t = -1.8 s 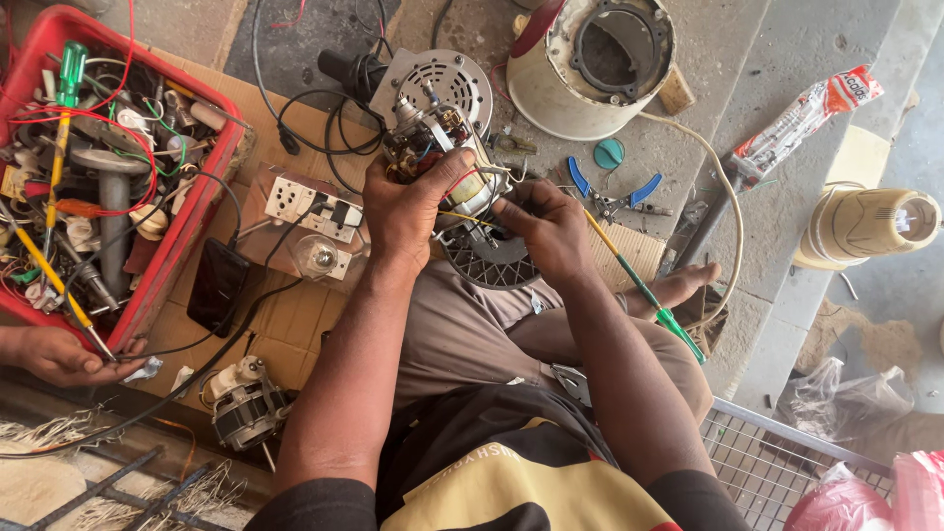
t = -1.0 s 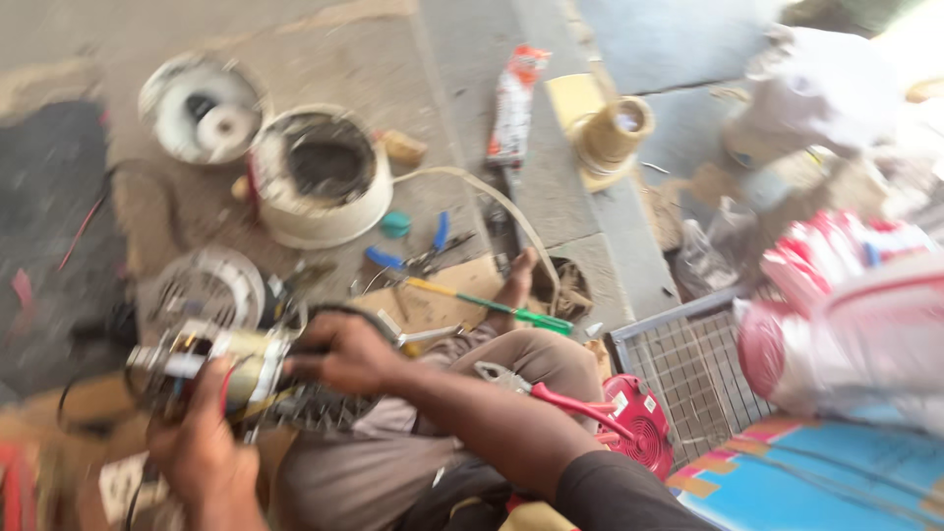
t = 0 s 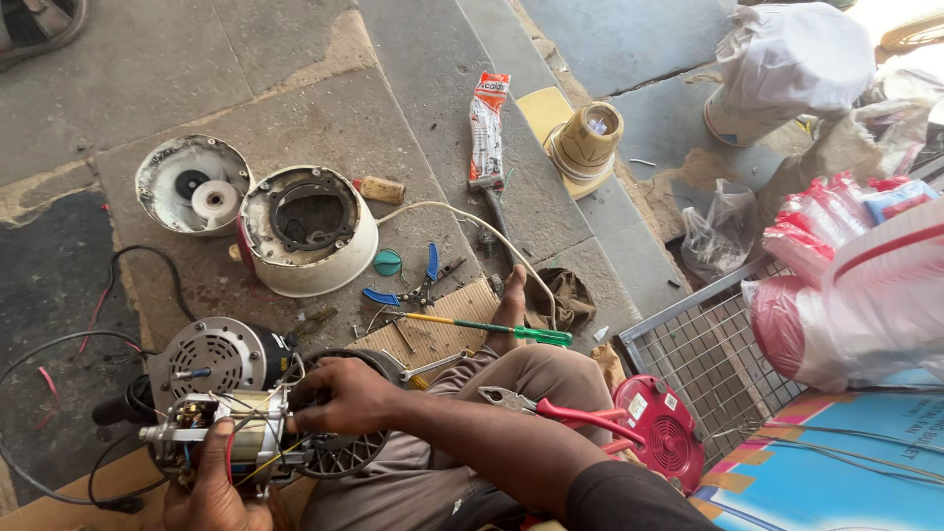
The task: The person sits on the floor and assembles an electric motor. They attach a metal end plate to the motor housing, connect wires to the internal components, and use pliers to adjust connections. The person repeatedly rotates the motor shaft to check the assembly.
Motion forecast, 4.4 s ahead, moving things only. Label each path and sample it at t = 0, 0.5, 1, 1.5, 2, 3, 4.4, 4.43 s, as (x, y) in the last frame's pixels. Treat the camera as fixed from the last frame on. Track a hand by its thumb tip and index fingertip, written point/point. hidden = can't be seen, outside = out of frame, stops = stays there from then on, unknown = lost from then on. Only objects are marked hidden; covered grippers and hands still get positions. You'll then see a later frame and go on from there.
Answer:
electric motor with coloured wires: (229, 434) (226, 433) (228, 434) (235, 430) (230, 437) (248, 428) (253, 415) (254, 416)
left hand: (219, 425)/(203, 420) (218, 424)/(197, 421) (218, 428)/(203, 425) (222, 431)/(200, 425) (223, 431)/(201, 428) (235, 426)/(208, 419) (248, 410)/(230, 412) (249, 410)/(231, 412)
right hand: (292, 424)/(293, 406) (290, 427)/(294, 412) (284, 429)/(289, 415) (287, 424)/(291, 413) (296, 433)/(297, 411) (306, 421)/(310, 408) (323, 396)/(321, 391) (323, 395)/(322, 390)

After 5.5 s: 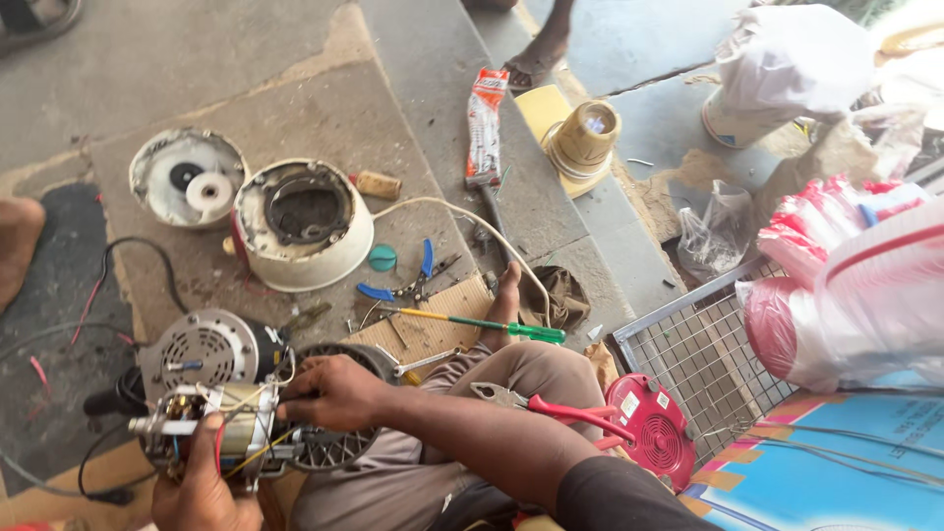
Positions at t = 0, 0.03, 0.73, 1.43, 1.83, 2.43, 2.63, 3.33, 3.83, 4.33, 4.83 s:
electric motor with coloured wires: (221, 428) (219, 426) (232, 422) (249, 405) (273, 393) (347, 360) (377, 373) (377, 375) (358, 385) (367, 351) (362, 351)
left hand: (212, 422)/(191, 409) (212, 422)/(197, 410) (222, 416)/(201, 412) (243, 395)/(224, 395) (257, 382)/(234, 382) (377, 455)/(231, 399) (418, 488)/(250, 392) (437, 501)/(270, 335) (412, 451)/(262, 366) (416, 400)/(235, 321) (399, 385)/(185, 310)
right hand: (270, 420)/(267, 405) (272, 423)/(271, 405) (287, 418)/(291, 401) (322, 392)/(323, 339) (314, 451)/(313, 338) (434, 354)/(364, 294) (479, 305)/(390, 270) (452, 295)/(342, 313) (439, 305)/(349, 358) (402, 304)/(327, 342) (389, 330)/(331, 387)

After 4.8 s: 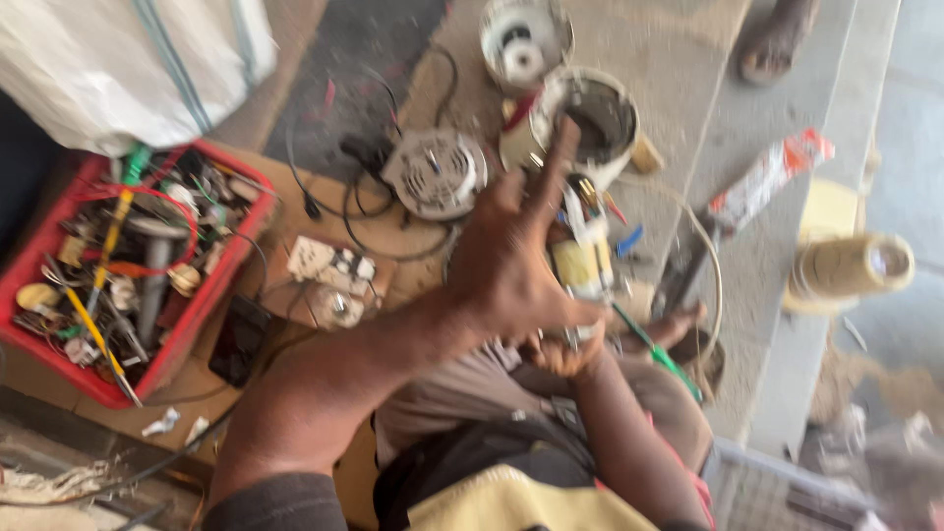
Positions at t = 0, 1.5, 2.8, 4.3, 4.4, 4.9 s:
electric motor with coloured wires: (577, 258) (559, 299) (569, 302) (493, 290) stops
left hand: (600, 304)/(557, 119) (578, 369)/(516, 183) (594, 382)/(554, 211) (510, 321)/(470, 251) (513, 319)/(469, 251) (517, 326)/(464, 253)
right hand: (583, 264)/(506, 264) (597, 362)/(564, 305) (594, 360)/(563, 285) (582, 287)/(580, 287) (556, 285)/(559, 290) (572, 273)/(572, 274)

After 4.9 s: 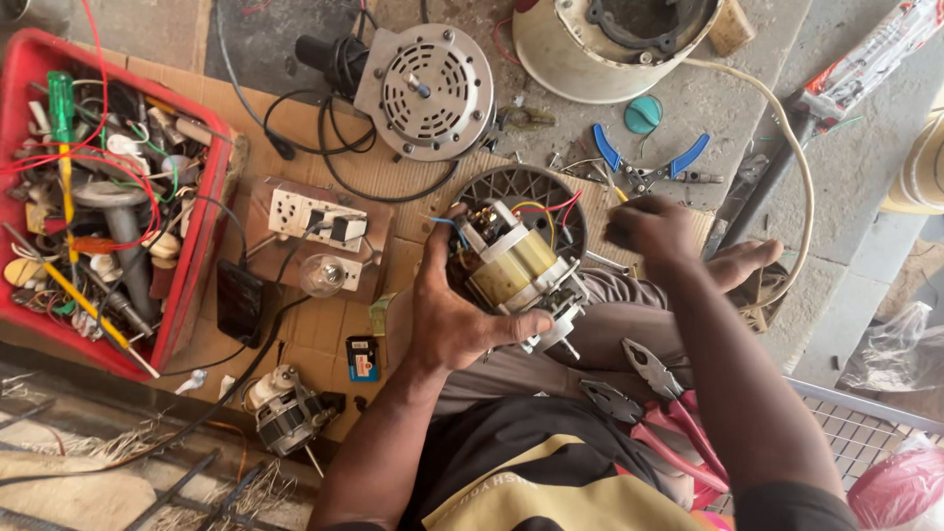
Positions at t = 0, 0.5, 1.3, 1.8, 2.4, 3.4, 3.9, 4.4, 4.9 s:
electric motor with coloured wires: (512, 270) (513, 266) (539, 286) (544, 280) (596, 308) (568, 294) (543, 304) (546, 310) (548, 310)
long thin metal bolt: hidden hidden hidden hidden hidden hidden (734, 271) (616, 321) (600, 338)
left hand: (538, 321)/(470, 209) (536, 310)/(475, 198) (475, 258)/(482, 196) (499, 267)/(506, 204) (613, 396)/(523, 236) (594, 374)/(544, 227) (536, 346)/(511, 221) (542, 347)/(511, 224) (554, 354)/(517, 230)
right hand: (610, 204)/(610, 202) (661, 286)/(655, 268) (537, 394)/(602, 251) (539, 370)/(598, 250) (673, 389)/(637, 255) (615, 384)/(616, 262) (773, 348)/(757, 306) (690, 370)/(670, 356) (621, 366)/(623, 345)

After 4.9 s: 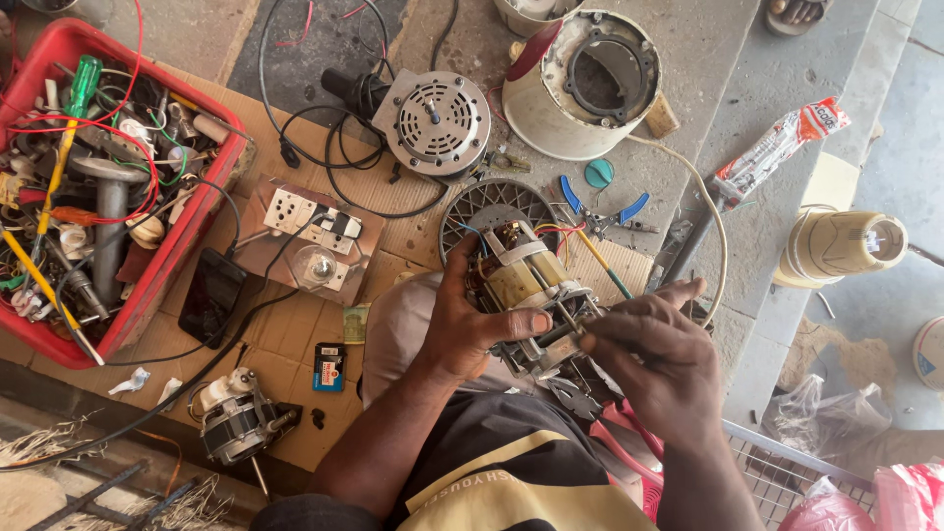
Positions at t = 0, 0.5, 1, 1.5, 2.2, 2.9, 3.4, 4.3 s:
electric motor with coloured wires: (531, 292) (524, 288) (519, 276) (491, 246) (484, 241) (484, 239) (483, 242) (509, 244)
left hand: (537, 321)/(506, 229) (540, 318)/(503, 227) (537, 310)/(495, 225) (510, 274)/(463, 198) (514, 265)/(456, 201) (512, 261)/(453, 198) (508, 265)/(446, 203) (545, 277)/(463, 205)
right hand: (589, 345)/(591, 325) (574, 328)/(580, 315) (567, 317)/(573, 307) (531, 273)/(537, 270) (528, 259)/(537, 262) (528, 249)/(533, 245) (527, 259)/(534, 249) (562, 266)/(564, 259)

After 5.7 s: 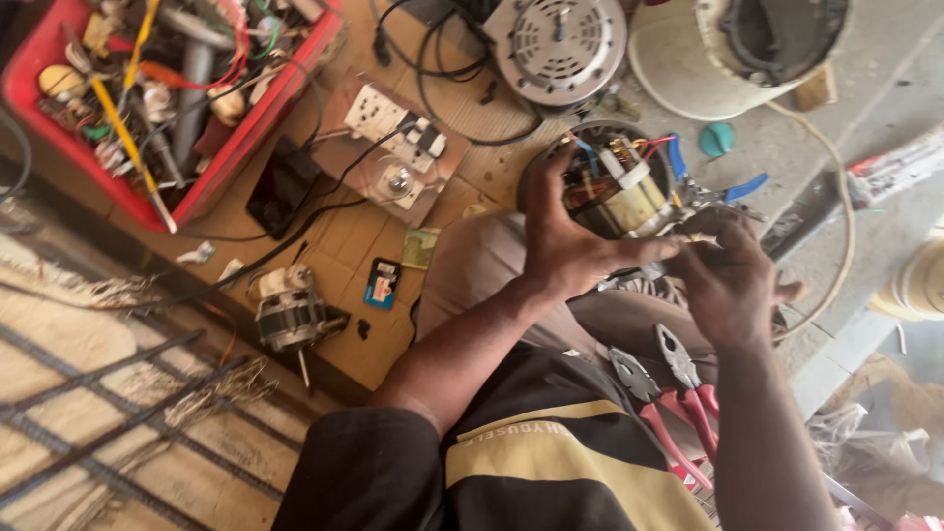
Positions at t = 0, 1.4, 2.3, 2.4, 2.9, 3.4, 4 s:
electric motor with coloured wires: (622, 195) (602, 202) stops
left hand: (662, 253)/(573, 147) (638, 243)/(566, 143) stops
right hand: (681, 239)/(686, 223) (641, 264)/(650, 237) (649, 239)/(651, 237) (657, 237)/(660, 232) (651, 238)/(656, 226) (655, 228)/(655, 225) (653, 231)/(651, 230)

